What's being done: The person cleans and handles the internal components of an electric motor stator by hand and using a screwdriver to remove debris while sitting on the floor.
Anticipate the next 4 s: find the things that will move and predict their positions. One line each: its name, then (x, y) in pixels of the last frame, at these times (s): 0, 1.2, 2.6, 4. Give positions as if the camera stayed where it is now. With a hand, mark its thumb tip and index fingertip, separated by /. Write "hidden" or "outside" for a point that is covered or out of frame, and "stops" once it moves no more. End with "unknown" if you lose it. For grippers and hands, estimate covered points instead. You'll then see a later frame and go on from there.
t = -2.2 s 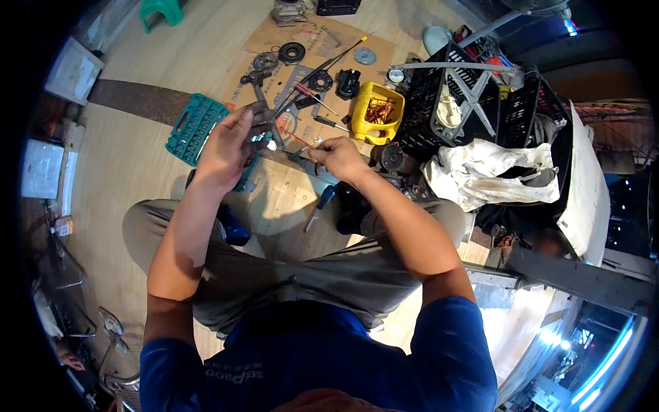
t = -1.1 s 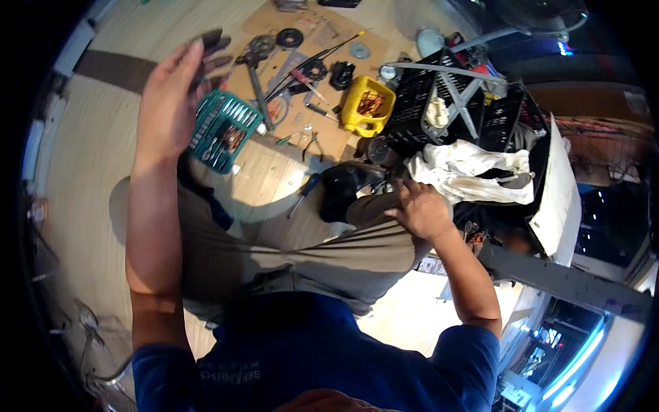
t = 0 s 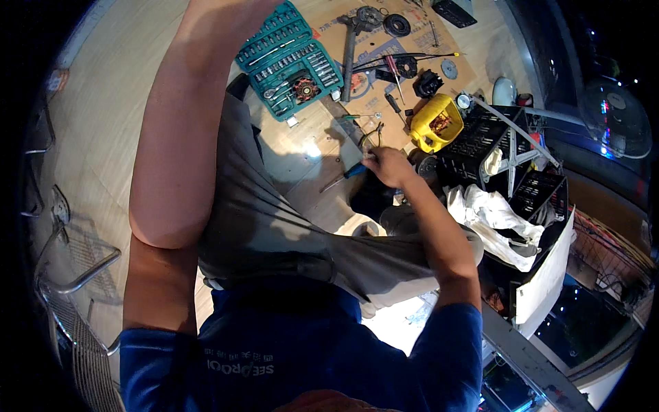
round motor stator with copper windings: (304, 90) (381, 64) (406, 65) (385, 41)
left hand: outside (393, 9)/outside (418, 41)/(430, 46) (396, 16)/(413, 16)
right hand: (362, 161)/(372, 154) (384, 60)/(385, 57) (446, 105)/(447, 98) (461, 119)/(460, 110)

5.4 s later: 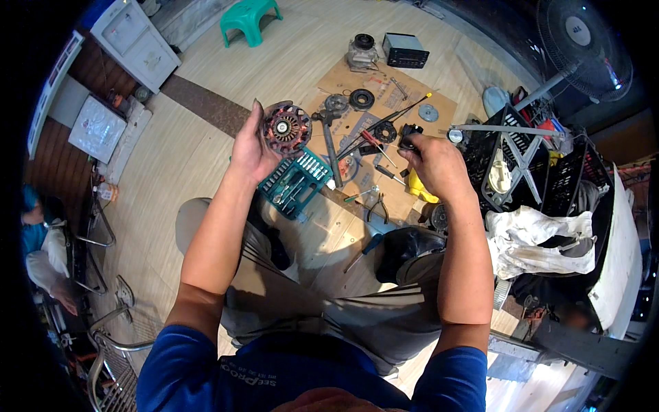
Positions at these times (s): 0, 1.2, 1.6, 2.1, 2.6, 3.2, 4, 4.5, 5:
round motor stator with copper windings: (286, 129) (282, 121) (285, 122) (302, 128) (324, 145) (332, 146) (320, 141) (318, 139) (323, 144)
left hand: (253, 102)/(291, 103) (240, 102)/(280, 98) (242, 101)/(284, 99) (262, 101)/(304, 103) (305, 134)/(328, 133) (315, 132)/(339, 137) (302, 127)/(326, 127) stops
right hand: (405, 154)/(412, 144) (402, 172)/(406, 165) (404, 166)/(408, 164) (384, 161)/(391, 125) (352, 165)/(348, 142) (354, 150)/(347, 161) (347, 163)/(345, 159) (352, 164)/(353, 157) (359, 169)/(361, 156)

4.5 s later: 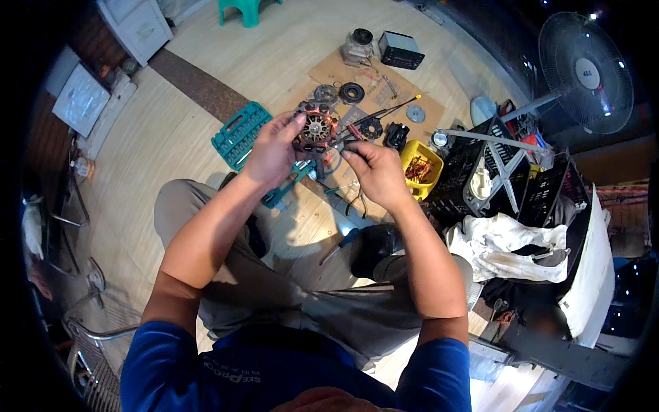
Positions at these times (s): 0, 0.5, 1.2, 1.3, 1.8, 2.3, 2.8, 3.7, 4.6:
round motor stator with copper windings: (315, 128) (318, 134) (324, 143) (323, 144) (325, 148) (333, 146) stops
left hand: (302, 114)/(322, 116) (303, 116)/(324, 118) (304, 115)/(327, 126) (304, 117)/(326, 127) (306, 123)/(323, 130) (300, 117)/(335, 125) (298, 115)/(333, 126) (298, 114)/(334, 128) (317, 144)/(334, 131)
right hand: (346, 156)/(347, 150) (351, 162)/(355, 150) (348, 159)/(354, 138) (345, 160)/(351, 138) (342, 163)/(350, 143) (357, 147)/(350, 146) (359, 145)/(350, 144) (359, 148)/(351, 147) (361, 152)/(365, 138)

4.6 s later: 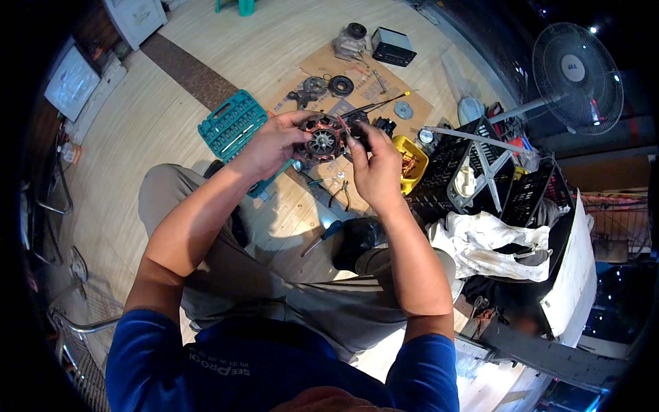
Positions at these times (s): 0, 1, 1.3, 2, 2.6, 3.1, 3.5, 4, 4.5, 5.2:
left hand: (307, 133)/(324, 121) (316, 153)/(330, 131) (313, 149)/(328, 130) (315, 152)/(329, 132) (315, 151)/(331, 133) (310, 138)/(327, 127) (301, 122)/(319, 114) (305, 120)/(320, 115) (312, 124)/(325, 127) (311, 131)/(318, 114)
right hand: (350, 143)/(354, 129) (350, 155)/(351, 146) (347, 153)/(349, 143) (346, 157)/(349, 150) (343, 160)/(345, 147) (347, 153)/(348, 144) (343, 155)/(345, 137) (330, 157)/(338, 137) stops

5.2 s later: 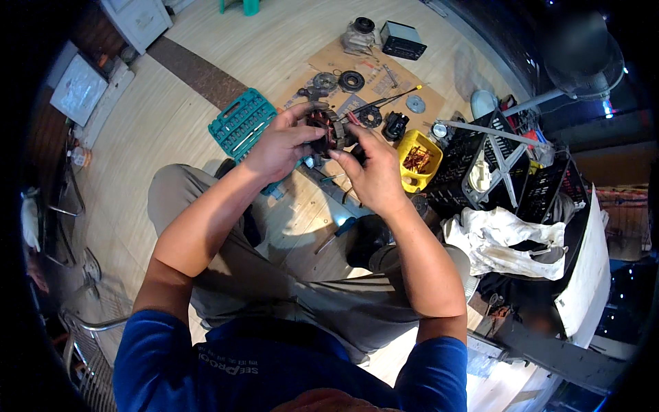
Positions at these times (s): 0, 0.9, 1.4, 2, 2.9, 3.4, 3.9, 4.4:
round motor stator with copper windings: (325, 133) (321, 127) (313, 124) (316, 123) (331, 124) (334, 128) stops
left hand: (319, 127)/(326, 109) (298, 112)/(333, 106) (292, 106)/(333, 104) (292, 108)/(327, 106) (298, 112)/(314, 100) (295, 131)/(303, 104) stops
right hand: (336, 154)/(346, 127) (333, 160)/(341, 128) (319, 168)/(318, 133) (325, 150)/(346, 108) (329, 144)/(359, 99) (327, 149)/(359, 103) stops

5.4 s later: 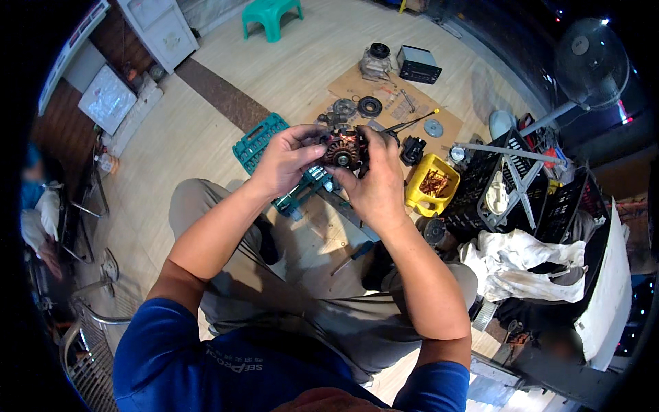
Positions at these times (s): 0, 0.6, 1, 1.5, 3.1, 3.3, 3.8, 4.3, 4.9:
round motor stator with copper windings: (344, 148) (349, 151) (345, 151) (327, 156) (342, 155) (343, 160) stops
left hand: (321, 149)/(328, 130) (327, 155)/(330, 133) (326, 157)/(326, 137) (310, 156)/(314, 140) (326, 168)/(334, 144) (328, 173)/(335, 150) (332, 177)/(338, 153) stops
right hand: (335, 171)/(366, 127) (339, 168)/(367, 129) (339, 170)/(368, 130) (427, 207)/(436, 208) (380, 195)/(364, 212) (366, 197)/(356, 218) (366, 196)/(350, 209) (362, 193)/(349, 213) (357, 193)/(345, 211)

